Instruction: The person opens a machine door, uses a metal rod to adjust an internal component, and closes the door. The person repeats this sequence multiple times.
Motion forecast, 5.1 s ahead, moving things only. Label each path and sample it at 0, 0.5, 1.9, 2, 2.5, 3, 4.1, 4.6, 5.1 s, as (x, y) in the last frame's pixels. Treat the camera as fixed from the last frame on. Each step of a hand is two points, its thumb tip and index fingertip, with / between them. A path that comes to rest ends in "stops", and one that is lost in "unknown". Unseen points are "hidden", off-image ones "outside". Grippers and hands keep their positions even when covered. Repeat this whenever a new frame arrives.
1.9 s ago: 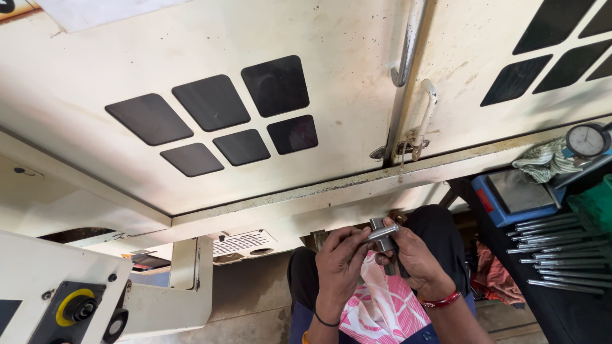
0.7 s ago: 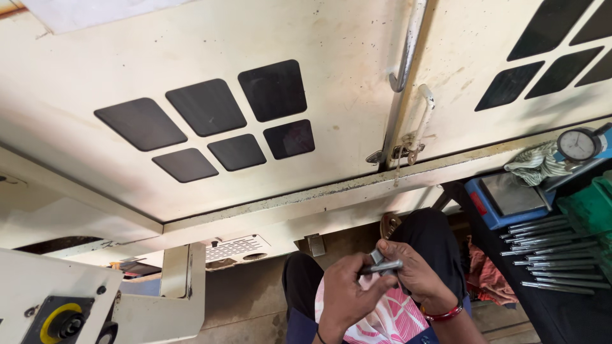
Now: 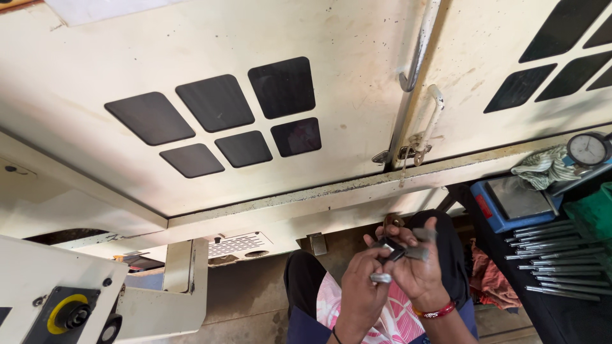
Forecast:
shiny machined steel rod: (379, 278) (342, 270) (381, 247) (386, 253) (399, 253) (396, 254) (395, 261) (404, 295) (349, 274)
wide square slotted steel gauge: (392, 249) (370, 247) (405, 274) (403, 274) (408, 277) (414, 281) hidden hidden hidden
small dark U-shaped steel gauge: (419, 245) (402, 255) (380, 248) (383, 253) (392, 254) (395, 256) (394, 261) (400, 280) (523, 295)
left hand: (394, 264)/(379, 269) (365, 253)/(353, 267) (364, 258)/(365, 249) (367, 262)/(370, 254) (380, 264)/(384, 258) (379, 269)/(381, 260) (384, 273)/(380, 262) (417, 313)/(403, 301) (370, 274)/(367, 290)
right hand: (437, 217)/(414, 244) (408, 236)/(396, 238) (392, 246)/(381, 248) (392, 243)/(380, 251) (400, 240)/(387, 253) (401, 240)/(393, 254) (392, 245)/(387, 257) (396, 268)/(395, 286) (516, 293)/(523, 306)

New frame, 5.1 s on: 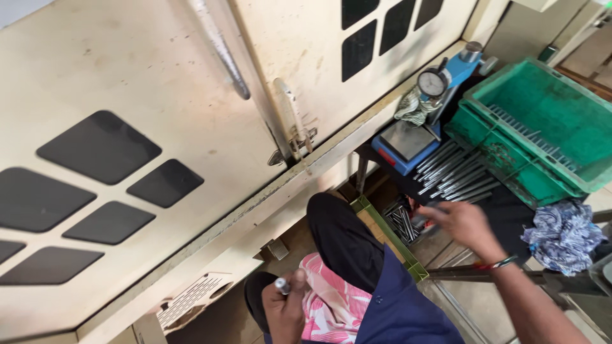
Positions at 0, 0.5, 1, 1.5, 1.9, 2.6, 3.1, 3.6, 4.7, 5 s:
shiny machined steel rod: (283, 287) (291, 269) (355, 206) (418, 155) (411, 126) (402, 128) (406, 123) (408, 119) stops
small dark U-shaped steel gauge: (426, 218) (448, 217) (469, 216) stops
left hand: (301, 275)/(306, 291) (308, 262)/(305, 279) (351, 231)/(345, 210) (260, 68)/(195, 48) (240, 45)/(228, 63) stops
right hand: (424, 214)/(435, 221) (447, 199)/(466, 191) (341, 232)/(329, 215) (399, 165)/(400, 160) (396, 138)/(400, 134) (390, 142)/(396, 134) (394, 136)/(399, 128) (397, 131)/(401, 124) stops

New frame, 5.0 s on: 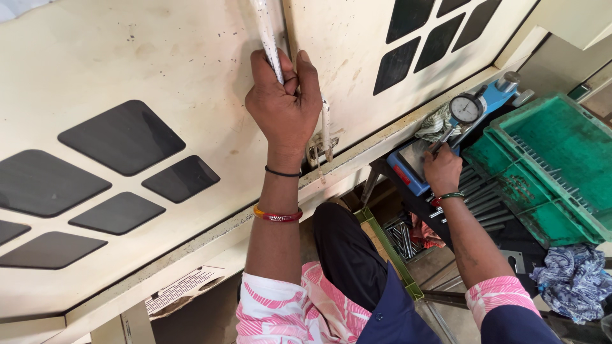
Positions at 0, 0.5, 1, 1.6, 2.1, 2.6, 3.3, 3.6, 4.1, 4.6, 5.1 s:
shiny machined steel rod: (442, 142) (442, 142) (455, 141) (541, 137) (590, 182) (552, 179) (517, 147) hidden hidden hidden hidden
left hand: (301, 52)/(288, 67) (303, 52)/(289, 69) (303, 54)/(291, 70) (303, 56)/(285, 71) (304, 61)/(284, 76) stops
right hand: (427, 152)/(434, 148) (422, 153)/(436, 151) (439, 147)/(445, 145) (533, 136)/(528, 138) (584, 173)/(581, 189) (532, 172)/(542, 190) (503, 146)/(517, 157) (530, 155)/(532, 148) (543, 163)/(551, 164) (580, 196)/(578, 204) (575, 189)/(586, 191)

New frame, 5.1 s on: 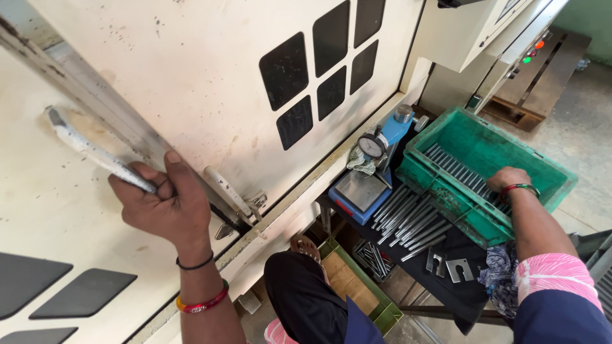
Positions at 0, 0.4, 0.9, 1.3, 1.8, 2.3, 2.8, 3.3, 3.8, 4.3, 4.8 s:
dull gray steel rod: (424, 247) (424, 247) (424, 247) (424, 247) (424, 247) (412, 234) (297, 184) (220, 177) (224, 179) (228, 170) (233, 165)
left hand: (168, 153)/(156, 177) (179, 151)/(164, 173) (177, 151)/(162, 171) (174, 151)/(163, 172) (176, 152)/(166, 169) (177, 153)/(166, 169) (182, 149)/(167, 156) (193, 155)/(171, 148) (204, 161)/(158, 142) (207, 161)/(164, 143) (205, 160)/(168, 140)
right hand: (490, 180)/(500, 179) (459, 173)/(458, 171) (407, 254)/(443, 219) (404, 258)/(447, 215) (405, 260)/(442, 241) (394, 237)/(408, 222) (275, 182)/(271, 166) (206, 173)/(206, 174) (209, 167)/(209, 174) (216, 157)/(217, 180) (219, 153)/(217, 174)

